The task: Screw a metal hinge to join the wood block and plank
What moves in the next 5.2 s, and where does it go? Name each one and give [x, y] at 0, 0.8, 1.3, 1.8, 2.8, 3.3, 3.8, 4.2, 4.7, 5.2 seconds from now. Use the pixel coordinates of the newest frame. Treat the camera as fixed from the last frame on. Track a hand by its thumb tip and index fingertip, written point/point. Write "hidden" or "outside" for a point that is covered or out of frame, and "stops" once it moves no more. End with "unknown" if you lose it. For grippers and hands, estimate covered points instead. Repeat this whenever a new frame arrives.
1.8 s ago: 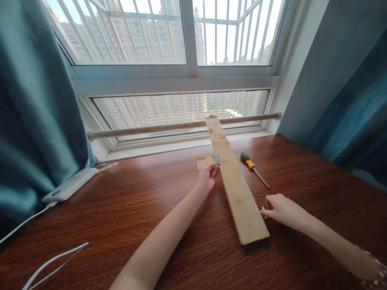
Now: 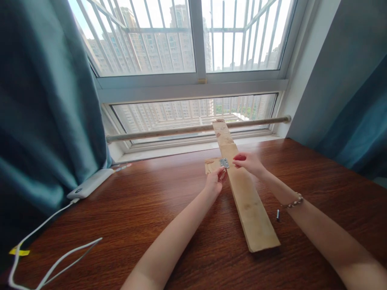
black and yellow screwdriver: [261, 172] [261, 172] [261, 172] [261, 172] [251, 147] [249, 147] stops
right hand: [233, 162]/[233, 162] [229, 165]/[226, 166] [229, 166]/[227, 165] [253, 168]/[259, 165] [250, 144]/[250, 145] [244, 148]/[245, 147] [246, 151]/[247, 143] [243, 149]/[249, 149] stops

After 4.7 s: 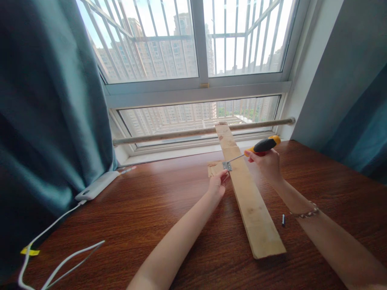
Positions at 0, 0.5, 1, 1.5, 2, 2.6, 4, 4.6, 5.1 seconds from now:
black and yellow screwdriver: [251, 151] [251, 150] [254, 152] [263, 166] [265, 174] stops
silver screw: [284, 220] [284, 220] [284, 220] [284, 220] [284, 220] [284, 220] [228, 169] [226, 169] hidden
right hand: [245, 150]/[250, 153] [246, 151]/[251, 154] [250, 149]/[255, 153] [258, 159]/[262, 163] [256, 169]/[259, 169] [259, 171]/[266, 169] [229, 169]/[228, 169] [227, 169]/[227, 167] [258, 171]/[263, 168]

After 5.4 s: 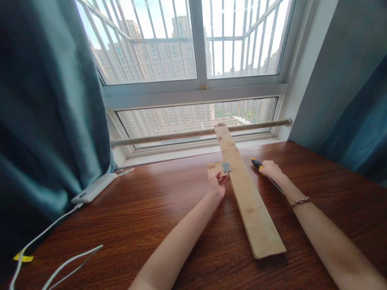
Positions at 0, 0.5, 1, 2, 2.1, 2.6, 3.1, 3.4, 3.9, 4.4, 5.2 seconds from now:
black and yellow screwdriver: [265, 174] [254, 149] [249, 151] [244, 157] [242, 157] [241, 158] [240, 158] [240, 158] [242, 158] [247, 156] [251, 155]
right hand: [261, 170]/[263, 169] [254, 145]/[256, 145] [248, 148]/[251, 148] [238, 159]/[241, 156] stops

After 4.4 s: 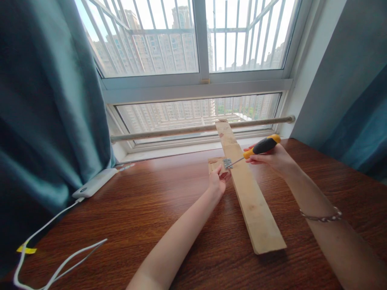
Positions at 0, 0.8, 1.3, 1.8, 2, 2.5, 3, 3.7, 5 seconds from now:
right hand: [249, 157]/[249, 150] [251, 146]/[257, 153] [249, 154]/[251, 147] [248, 148]/[251, 154] [249, 147]/[252, 150] [246, 151]/[250, 147] [248, 149]/[250, 149] [243, 146]/[247, 148] [242, 144]/[245, 147]

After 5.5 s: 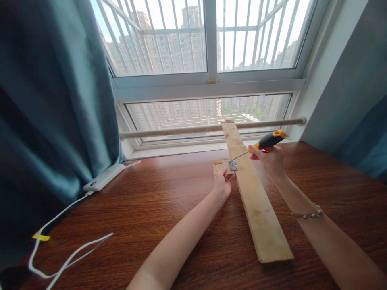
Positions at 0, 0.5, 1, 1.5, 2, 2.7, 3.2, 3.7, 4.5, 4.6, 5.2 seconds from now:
right hand: [250, 146]/[252, 149] [248, 148]/[251, 152] [246, 150]/[248, 149] [246, 153]/[250, 152] [251, 149]/[256, 150] [247, 152]/[250, 154] [252, 149]/[255, 156] [254, 149]/[259, 158] [252, 149]/[255, 157] [251, 149]/[255, 157] [253, 147]/[255, 152]

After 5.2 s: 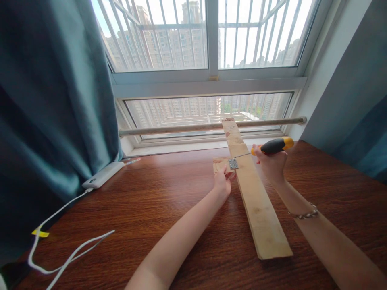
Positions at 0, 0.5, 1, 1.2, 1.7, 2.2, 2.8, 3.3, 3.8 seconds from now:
black and yellow screwdriver: [257, 151] [255, 152] [252, 155] [258, 153] [256, 154] [288, 159] [318, 195] [318, 195] [329, 199]
right hand: [254, 145]/[256, 151] [253, 147]/[253, 151] [248, 151]/[252, 154] [254, 147]/[256, 155] [251, 149]/[256, 161] [283, 146]/[285, 152] [306, 188]/[303, 179] [302, 186]/[305, 181] [227, 180]/[222, 165]

